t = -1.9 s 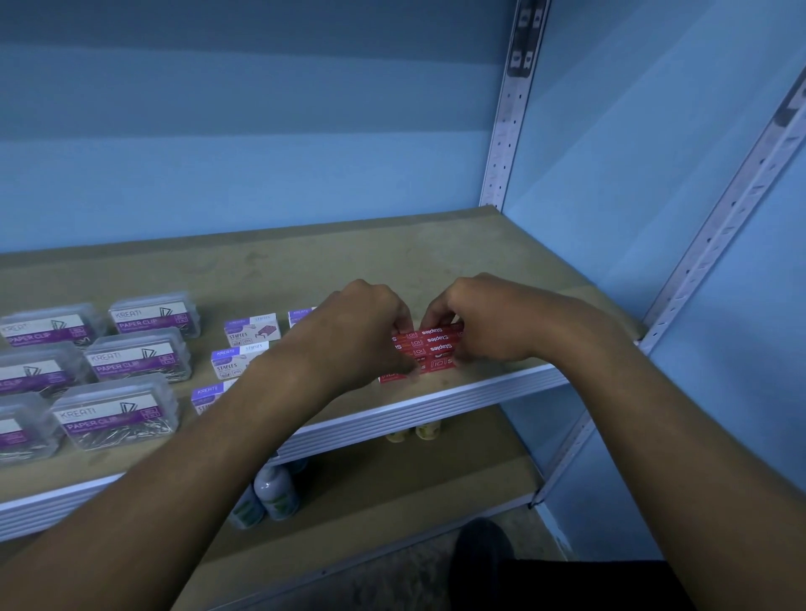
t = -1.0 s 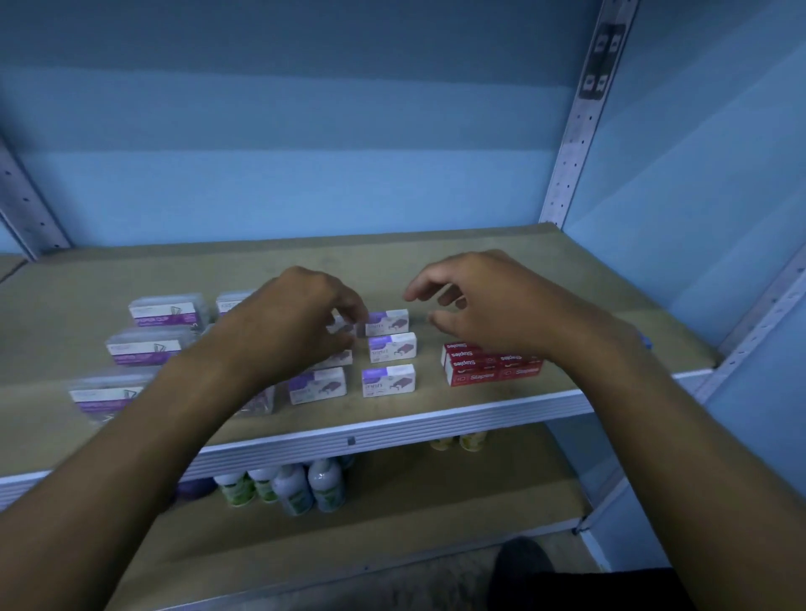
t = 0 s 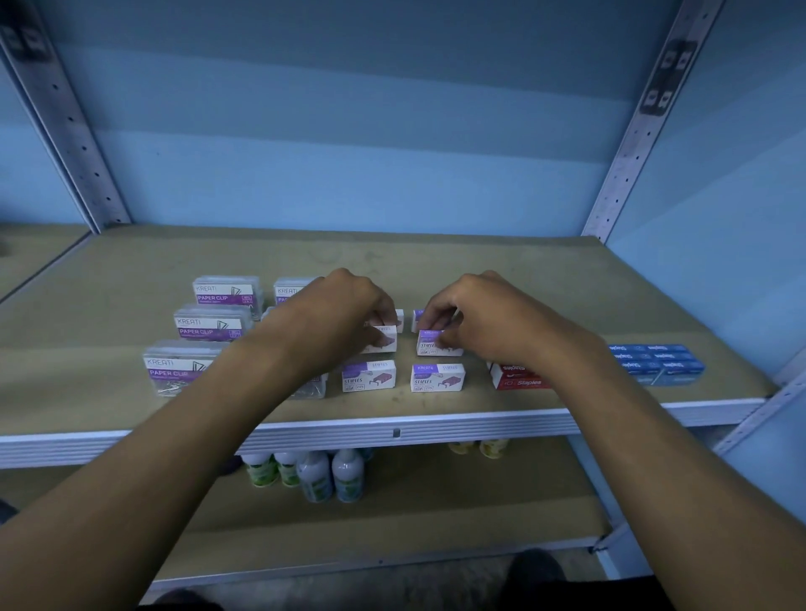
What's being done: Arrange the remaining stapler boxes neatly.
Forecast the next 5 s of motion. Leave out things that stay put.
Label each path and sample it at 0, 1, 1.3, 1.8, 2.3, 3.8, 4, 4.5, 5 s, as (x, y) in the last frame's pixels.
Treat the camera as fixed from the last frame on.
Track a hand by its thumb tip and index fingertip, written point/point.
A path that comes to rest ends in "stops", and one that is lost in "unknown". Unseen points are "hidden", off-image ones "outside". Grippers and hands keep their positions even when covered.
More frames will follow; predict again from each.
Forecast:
small purple and white staple box: (368, 375) (368, 375) (368, 375) (385, 381) (396, 383) (386, 381) stops
small purple and white staple box: (379, 339) (380, 360) (381, 361) (387, 363) (398, 365) (391, 362) stops
small purple and white staple box: (437, 343) (433, 361) stops
small purple and white staple box: (398, 320) (398, 320) (398, 320) (398, 320) (398, 320) (392, 321) (393, 321) (393, 340) (398, 350)
small purple and white staple box: (421, 320) (421, 320) (421, 320) (421, 320) (421, 320) (428, 322) (430, 321) (431, 340) (428, 350)
left hand: (384, 336)/(395, 318) (380, 347)/(398, 342) (385, 349)/(400, 340) (395, 378)/(398, 347) (407, 380)/(411, 351) (393, 312)/(399, 304) (394, 313)/(400, 305) (398, 331)/(401, 322) (398, 342)/(409, 338)
right hand: (443, 337)/(422, 331) (440, 345)/(414, 353) (418, 379)/(412, 356) (429, 382)/(418, 361) (431, 382)/(415, 360) (439, 320)/(413, 317) (444, 317)/(420, 316) (441, 337)/(415, 332) (442, 340)/(410, 344)

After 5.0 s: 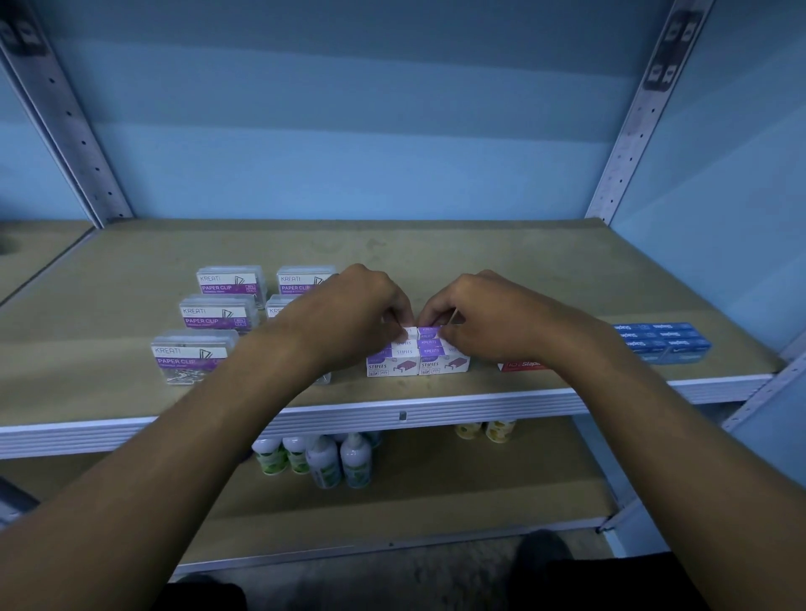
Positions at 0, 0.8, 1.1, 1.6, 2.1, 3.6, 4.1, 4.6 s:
clear paper clip box: (191, 357) (191, 357) (191, 357) (191, 357) (191, 357) (191, 357) (194, 366) (209, 364)
clear paper clip box: (324, 377) (324, 377) (324, 377) (324, 377) (324, 377) (324, 377) (306, 360) (300, 361)
clear paper clip box: (219, 314) (219, 314) (219, 314) (219, 314) (219, 314) (205, 330) (205, 329) (215, 331)
clear paper clip box: (280, 305) (280, 305) (280, 305) (280, 305) (280, 305) (283, 324) stops
left hand: (401, 326)/(413, 322) (410, 368)/(410, 333) (411, 365)/(412, 331) (414, 358)/(413, 313) (253, 304)/(266, 279) (211, 321)/(232, 303) (225, 348)/(234, 307) (218, 363)/(238, 308)
right hand: (446, 323)/(414, 329) (438, 369)/(423, 337) (434, 368)/(419, 339) (426, 340)/(406, 316) (352, 293)/(320, 278) (295, 318)/(275, 301) (261, 362)/(271, 304) (272, 373)/(271, 311)

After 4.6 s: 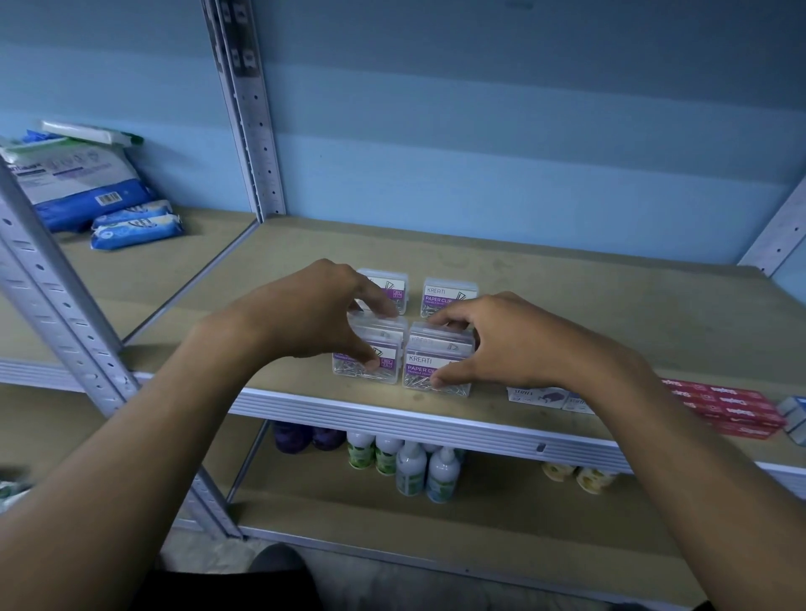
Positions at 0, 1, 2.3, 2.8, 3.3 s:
clear paper clip box: (384, 291) (383, 291) (382, 305) stops
clear paper clip box: (447, 297) (448, 299) (448, 312) (442, 319) (443, 319)
left hand: (380, 360)/(398, 313) (390, 285)/(405, 259) (375, 294)/(393, 282) (381, 299)/(395, 297) (388, 362)/(403, 302)
right hand: (428, 380)/(424, 320) (445, 299)/(439, 258) (457, 303)/(440, 283) (446, 306)/(428, 301) (430, 382)/(425, 302)

